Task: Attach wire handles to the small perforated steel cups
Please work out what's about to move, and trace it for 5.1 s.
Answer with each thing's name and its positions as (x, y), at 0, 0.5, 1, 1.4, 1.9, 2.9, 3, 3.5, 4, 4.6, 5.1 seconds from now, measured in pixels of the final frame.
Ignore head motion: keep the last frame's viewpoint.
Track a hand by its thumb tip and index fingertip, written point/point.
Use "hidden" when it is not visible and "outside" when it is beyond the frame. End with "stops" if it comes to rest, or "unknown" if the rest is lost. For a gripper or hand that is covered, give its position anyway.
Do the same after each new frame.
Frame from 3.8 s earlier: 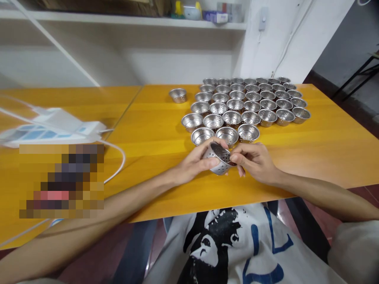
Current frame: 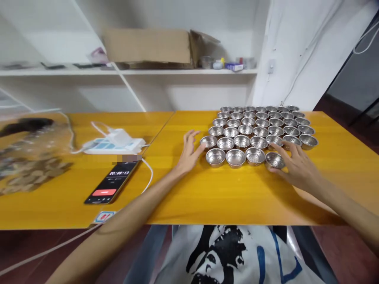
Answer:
perforated steel cup: (216, 157) (216, 157) (216, 157) (216, 157) (216, 157) (216, 157) (216, 157) (216, 157) (216, 157) (216, 157) (221, 166)
left hand: (205, 141)/(201, 132) (206, 106)/(205, 109) (220, 107)/(218, 106) (218, 109)/(217, 105) (240, 109)/(242, 107) (227, 104)/(228, 104) (217, 99)/(216, 102) (213, 105)/(213, 107) (194, 115)/(195, 119) (201, 138)/(201, 138) (220, 179)/(219, 174)
right hand: (269, 171)/(269, 147) (320, 113)/(317, 112) unknown

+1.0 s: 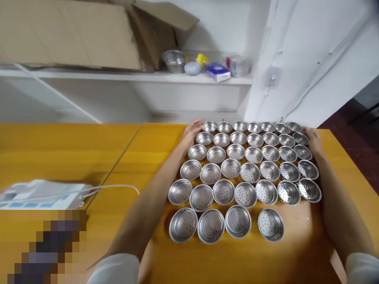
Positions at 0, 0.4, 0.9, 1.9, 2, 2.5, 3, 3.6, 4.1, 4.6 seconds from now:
perforated steel cup: (184, 225) (184, 225) (184, 225) (184, 225) (184, 225) (184, 225) (184, 225) (184, 225) (192, 249) (206, 259)
left hand: (203, 126)/(201, 121) (201, 125)/(200, 118) (230, 125)/(233, 121) (212, 121)/(214, 117) (198, 114)/(199, 115) (193, 121)/(195, 121) (155, 160)/(163, 156) (163, 204)/(165, 201) outside/(184, 276) outside/(212, 245)

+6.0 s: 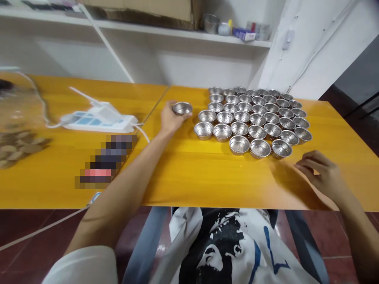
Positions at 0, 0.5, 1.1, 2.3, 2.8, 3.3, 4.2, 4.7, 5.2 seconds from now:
perforated steel cup: (204, 130) (204, 130) (230, 153) (182, 123) (181, 103) (183, 107) stops
perforated steel cup: (239, 145) (239, 145) (239, 145) (239, 145) (239, 145) (236, 149) (231, 152) (230, 148) (232, 148)
perforated steel cup: (222, 133) (222, 133) (222, 133) (222, 133) (222, 133) (222, 133) (217, 133) (213, 141) (215, 142)
left hand: (192, 113)/(178, 100) (204, 137)/(196, 129) (230, 166)/(232, 147) (190, 127)/(179, 114) (188, 107)/(179, 108) (218, 137)/(216, 127) (236, 162)/(231, 141) (234, 159)/(233, 138) (235, 161)/(236, 135)
right hand: (298, 164)/(297, 167) (270, 157)/(266, 158) (237, 169)/(238, 164) (299, 163)/(296, 164) (274, 150)/(269, 152) (238, 149)/(236, 154) (240, 145)/(233, 142) (232, 143)/(243, 156) (255, 137)/(263, 156)

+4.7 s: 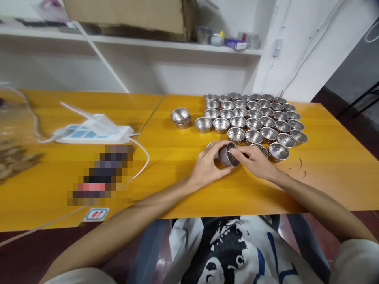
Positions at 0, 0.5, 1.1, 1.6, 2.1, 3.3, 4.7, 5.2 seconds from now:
perforated steel cup: (229, 155) (230, 155) (180, 135) stops
perforated steel cup: (211, 148) (214, 149) (216, 150) (218, 153) (225, 164) (226, 165) (176, 129) (176, 129)
perforated steel cup: (259, 150) (259, 150) (259, 150) (259, 150) (259, 150) (259, 150) (254, 154) (235, 163)
left hand: (233, 164)/(231, 144) (234, 167)/(234, 141) (192, 140)/(174, 129) (225, 163)/(223, 137) (231, 172)/(232, 149) (231, 171)/(235, 152) (223, 161)/(222, 144) (239, 176)/(241, 154)
right hand: (230, 150)/(241, 162) (252, 142)/(261, 161) (297, 162)/(298, 164) (253, 157)/(246, 153) (238, 168)/(227, 167) (228, 170)/(241, 178) (249, 157)/(251, 164) (236, 172)/(242, 175)

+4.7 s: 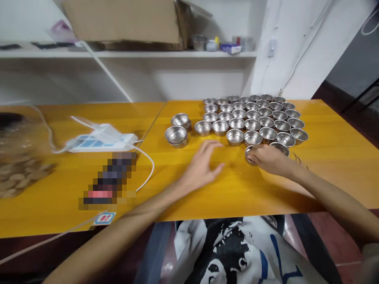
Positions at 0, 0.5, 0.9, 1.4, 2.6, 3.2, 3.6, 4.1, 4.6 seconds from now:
perforated steel cup: (253, 155) (234, 165) (231, 164) (207, 156) (194, 145) (194, 145) hidden hidden hidden
perforated steel cup: (235, 137) (235, 137) (235, 137) (235, 137) (231, 158) (227, 158) (195, 142) stops
perforated steel cup: (253, 138) (253, 138) (253, 138) (253, 138) (253, 138) (253, 138) (253, 138) (251, 139) (230, 160)
left hand: (223, 163)/(221, 146) (239, 177)/(241, 155) (237, 175)/(239, 156) (213, 164)/(209, 142) (231, 165)/(234, 144) (227, 167)/(229, 145) (201, 146)/(195, 143) (203, 149)/(201, 141) (237, 171)/(236, 146)
right hand: (249, 158)/(251, 164) (236, 173)/(242, 176) (236, 172)/(245, 177) (271, 173)/(270, 175) (229, 151)/(242, 163) (241, 150)/(249, 169) (273, 173)/(276, 176) (252, 145)/(254, 144) (233, 167)/(235, 170)

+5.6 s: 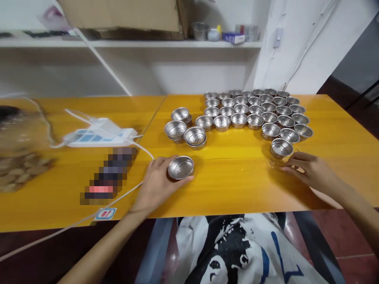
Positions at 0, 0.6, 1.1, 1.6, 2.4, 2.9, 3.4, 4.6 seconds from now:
perforated steel cup: (281, 148) (276, 148) (240, 154) (231, 158) (171, 104) (180, 111) stops
perforated steel cup: (181, 168) (178, 148) stops
perforated steel cup: (221, 122) (221, 122) (221, 122) (221, 122) (221, 122) (221, 122) (220, 124) (224, 143)
left hand: (192, 175)/(182, 160) (192, 166)/(182, 147) (251, 165)/(245, 136) (236, 168)/(238, 146) (186, 107)/(172, 89) (187, 113)/(180, 111) (189, 112)/(188, 111) (224, 150)/(229, 126)
right hand: (284, 166)/(285, 170) (276, 140)/(268, 139) (248, 145)/(246, 147) (235, 160)/(242, 168) (290, 122)/(285, 141) (288, 165)/(286, 164) (225, 128)/(225, 127) (256, 138)/(266, 153)

